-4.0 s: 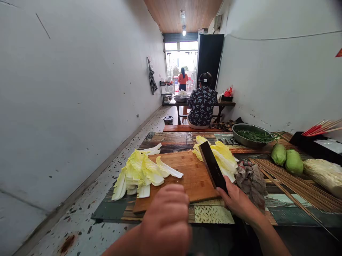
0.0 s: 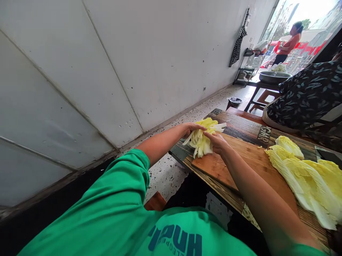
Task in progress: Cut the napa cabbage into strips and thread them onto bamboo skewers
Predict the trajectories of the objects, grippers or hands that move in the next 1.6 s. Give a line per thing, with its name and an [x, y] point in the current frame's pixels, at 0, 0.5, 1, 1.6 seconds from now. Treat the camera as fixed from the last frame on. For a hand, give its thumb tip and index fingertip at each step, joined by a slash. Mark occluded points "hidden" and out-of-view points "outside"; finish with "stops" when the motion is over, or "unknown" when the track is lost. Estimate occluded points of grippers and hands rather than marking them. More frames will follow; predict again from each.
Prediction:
pile of cut cabbage strips: [203, 137] [247, 135] [236, 155] [246, 157]

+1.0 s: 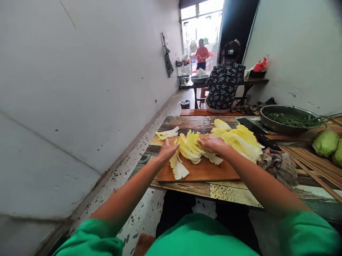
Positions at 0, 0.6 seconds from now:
left hand: [182, 145]/[179, 140] [186, 168]/[187, 153]
right hand: [198, 141]/[203, 142] [230, 141]/[225, 139]

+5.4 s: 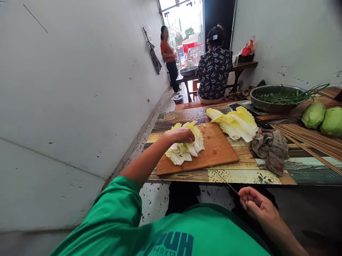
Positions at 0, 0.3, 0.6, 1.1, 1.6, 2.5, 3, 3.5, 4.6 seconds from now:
bamboo skewer: [235, 191] [254, 185] [251, 166] [235, 148] [239, 186] hidden hidden [246, 197] [245, 223]
napa cabbage strip: hidden [191, 125] [196, 113] [212, 179] [203, 181] [207, 179] [212, 184] [215, 187] [227, 203]
right hand: [241, 201]/[239, 197] [253, 186]/[244, 180] [250, 168]/[246, 163] [234, 150]/[233, 150] [254, 201]/[238, 187] unknown

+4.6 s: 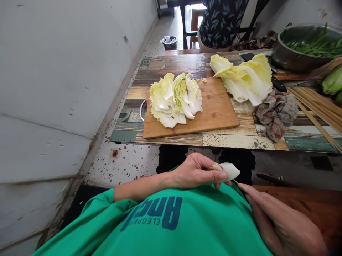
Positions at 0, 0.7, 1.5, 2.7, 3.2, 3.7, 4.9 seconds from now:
bamboo skewer: [239, 187] [246, 171] [259, 162] [249, 165] [250, 168] [249, 168] [251, 160]
napa cabbage strip: [227, 171] [235, 169] [250, 158] [236, 167] [236, 172] [234, 173] [232, 167]
napa cabbage strip: hidden hidden [214, 82] [205, 146] [207, 146] [211, 144] [214, 147]
left hand: [232, 175]/[226, 188] [229, 165]/[231, 158] [213, 76]/[210, 71] [213, 132]/[212, 137] [216, 136]/[214, 142] [222, 139]/[218, 144] [228, 138]/[227, 150]
right hand: [249, 203]/[233, 186] [253, 189]/[244, 178] [268, 180]/[259, 170] [263, 184]/[248, 171] [263, 183]/[248, 172] [261, 182]/[246, 171] [261, 174]/[246, 164]

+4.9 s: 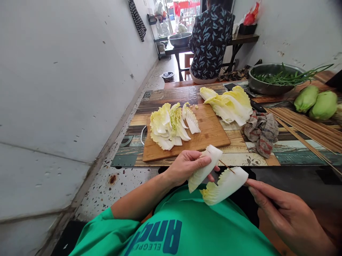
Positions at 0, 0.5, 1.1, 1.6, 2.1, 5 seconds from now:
bamboo skewer: [240, 177] [238, 183] [239, 181] [231, 184] [235, 203] hidden
napa cabbage strip: [205, 167] [203, 169] [214, 173] [212, 171] hidden hidden
napa cabbage strip: [191, 119] [191, 119] [191, 119] [191, 119] [191, 119] [210, 137]
left hand: [213, 158]/[217, 169] [212, 163]/[213, 177] [223, 172]/[218, 177] [222, 183]/[225, 169] [224, 198]/[216, 201] [217, 129]/[210, 126]
right hand: [251, 191]/[238, 182] [251, 196]/[236, 187] [249, 193]/[234, 185] [241, 187]/[232, 189] [255, 213]/[240, 212] unknown

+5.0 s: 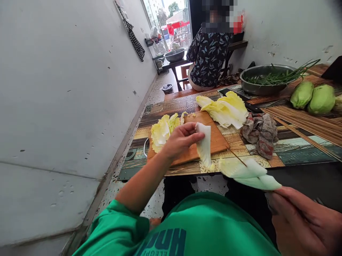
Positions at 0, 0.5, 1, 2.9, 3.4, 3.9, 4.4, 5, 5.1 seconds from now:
bamboo skewer: hidden hidden [245, 182] hidden hidden [248, 184] [255, 189] [252, 192] [250, 191]
napa cabbage strip: hidden hidden [245, 189] hidden hidden [250, 197] [259, 202] [256, 209] [255, 208]
napa cabbage strip: hidden hidden [227, 180] hidden hidden [230, 192] [239, 196] [236, 201] [234, 200]
napa cabbage strip: [204, 144] [197, 162] [198, 162] [210, 183] [201, 178] [192, 174] [188, 181] [196, 181] [198, 180]
left hand: [208, 136]/[204, 133] [201, 149]/[200, 149] [203, 148]/[203, 150] [215, 186]/[215, 193] [205, 177]/[195, 155] [203, 178]/[203, 172] [208, 170]/[216, 179] [214, 184]/[216, 191] [216, 183]/[220, 185]

